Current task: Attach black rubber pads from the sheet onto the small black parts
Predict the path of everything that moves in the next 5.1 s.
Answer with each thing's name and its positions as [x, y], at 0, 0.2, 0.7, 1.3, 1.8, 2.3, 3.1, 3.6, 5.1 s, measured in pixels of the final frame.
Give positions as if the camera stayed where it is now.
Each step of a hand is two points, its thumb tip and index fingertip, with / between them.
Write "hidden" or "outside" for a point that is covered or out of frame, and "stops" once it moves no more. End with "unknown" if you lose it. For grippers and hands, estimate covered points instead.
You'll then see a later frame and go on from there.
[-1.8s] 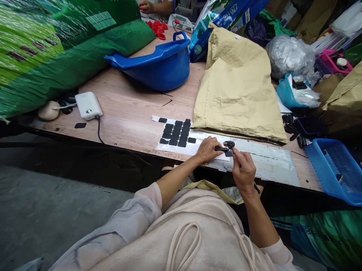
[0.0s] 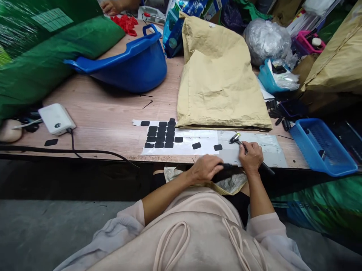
small hammer with black handle: [251, 154] [251, 154] [252, 154] [251, 155] [251, 154] [251, 154] [233, 154] [233, 157] [250, 152]
small black plastic part: [225, 165] [224, 180] hidden hidden hidden hidden hidden hidden hidden
small black plastic part: hidden hidden hidden hidden hidden [210, 139] [212, 141] [210, 141] [222, 175]
left hand: [221, 166]/[221, 166] [223, 183]/[220, 181] [217, 179]/[216, 178] [208, 102]/[210, 100] [221, 113]/[217, 110] [211, 142]/[212, 140] [212, 144]/[212, 141] [212, 144]/[212, 142] [217, 173]/[219, 170]
right hand: [242, 146]/[241, 143] [242, 146]/[241, 143] [242, 146]/[242, 143] [242, 146]/[242, 143] [242, 146]/[241, 144] [242, 146]/[241, 143] [224, 146]/[219, 139] [227, 147]/[220, 141] [241, 145]/[239, 141]

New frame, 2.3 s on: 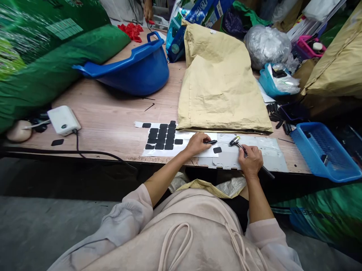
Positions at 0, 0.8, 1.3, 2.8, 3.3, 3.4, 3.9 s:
small hammer with black handle: [251, 157] [231, 156] [232, 159] [250, 155] [249, 154] stops
small black plastic part: [210, 142] [211, 143] [210, 144] [221, 177] hidden hidden hidden
left hand: [210, 144]/[211, 142] [211, 146]/[211, 144] [211, 146]/[212, 144] [216, 175]/[218, 173] [203, 186]/[202, 183] [204, 191]/[202, 190] [204, 200]/[202, 199]
right hand: [241, 148]/[241, 146] [223, 148]/[218, 141] [225, 150]/[220, 143] [240, 148]/[239, 144] [240, 147]/[239, 143] stops

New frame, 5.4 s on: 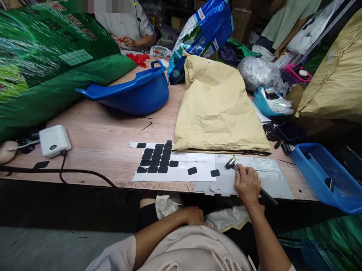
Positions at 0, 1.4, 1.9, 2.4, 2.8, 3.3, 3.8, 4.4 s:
small hammer with black handle: [250, 181] [247, 175] stops
flat yellow paper sack: [218, 105] [218, 105] [223, 100] [219, 97] [219, 97] [219, 100] stops
left hand: [211, 227]/[199, 231] [220, 169]/[219, 170] [213, 130]/[215, 115] [216, 118]/[213, 109] [219, 129]/[214, 118] [217, 140]/[209, 138] [207, 146]/[204, 139] [213, 146]/[212, 144]
right hand: [238, 171]/[238, 164] [235, 163]/[236, 162] stops

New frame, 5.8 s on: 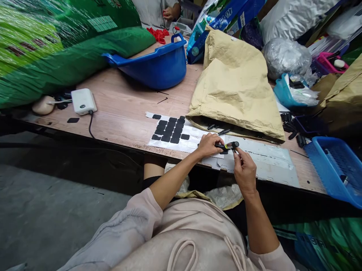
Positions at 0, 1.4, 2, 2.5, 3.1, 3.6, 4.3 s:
small hammer with black handle: [242, 163] [259, 166] [259, 163] [259, 163] [258, 163] [252, 164] [244, 165]
small black plastic part: [221, 146] [223, 147] [231, 178] hidden hidden hidden hidden
small black plastic part: [224, 132] [224, 132] [224, 132] [224, 132] [227, 139] [224, 146] [222, 146]
left hand: [221, 150]/[223, 146] [223, 151]/[223, 147] [228, 177]/[229, 176] [214, 187]/[217, 183] [224, 141]/[223, 140] [224, 149]/[224, 146] [224, 148]/[224, 146]
right hand: [236, 154]/[233, 148] [248, 152]/[246, 147] [248, 152]/[246, 147] [247, 152]/[246, 148] [246, 152]/[245, 148] [245, 151]/[241, 146] [238, 152]/[235, 146]

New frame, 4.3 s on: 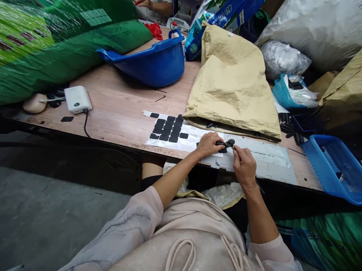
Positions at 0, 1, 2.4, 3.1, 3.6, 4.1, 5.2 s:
small hammer with black handle: [243, 163] [259, 163] [259, 162] [260, 163] [245, 162] [245, 163] [261, 162]
small black plastic part: [221, 144] [228, 154] hidden hidden hidden hidden hidden
small black plastic part: [210, 125] [210, 125] [213, 124] [223, 144] [223, 143] [222, 144] [211, 183]
left hand: [223, 146]/[223, 144] [227, 157]/[228, 154] [212, 129]/[212, 127] [222, 147]/[223, 143] [223, 146]/[224, 144] [223, 145]/[224, 143] [209, 186]/[211, 183]
right hand: [237, 150]/[234, 144] [250, 148]/[249, 144] [249, 149]/[249, 145] [251, 148]/[249, 143] [236, 149]/[232, 142] [238, 149]/[234, 144] [250, 148]/[249, 143]

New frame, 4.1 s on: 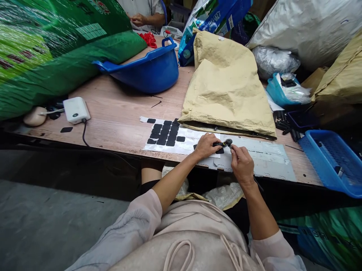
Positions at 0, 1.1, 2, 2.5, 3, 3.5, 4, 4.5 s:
small hammer with black handle: [242, 163] [259, 160] [257, 160] [258, 159] [257, 160] [237, 160] [240, 161] [261, 157]
small black plastic part: [219, 145] [211, 185] hidden hidden hidden hidden hidden hidden
left hand: [220, 146]/[221, 144] [209, 187]/[210, 184] [218, 127]/[217, 125] [216, 141]/[217, 139] [216, 147]/[216, 144] stops
right hand: [234, 149]/[231, 144] [247, 147]/[246, 143] [246, 147]/[245, 143] [246, 147]/[245, 143] [246, 146]/[244, 142] [227, 149]/[223, 142] [232, 149]/[228, 143] [248, 144]/[247, 141]

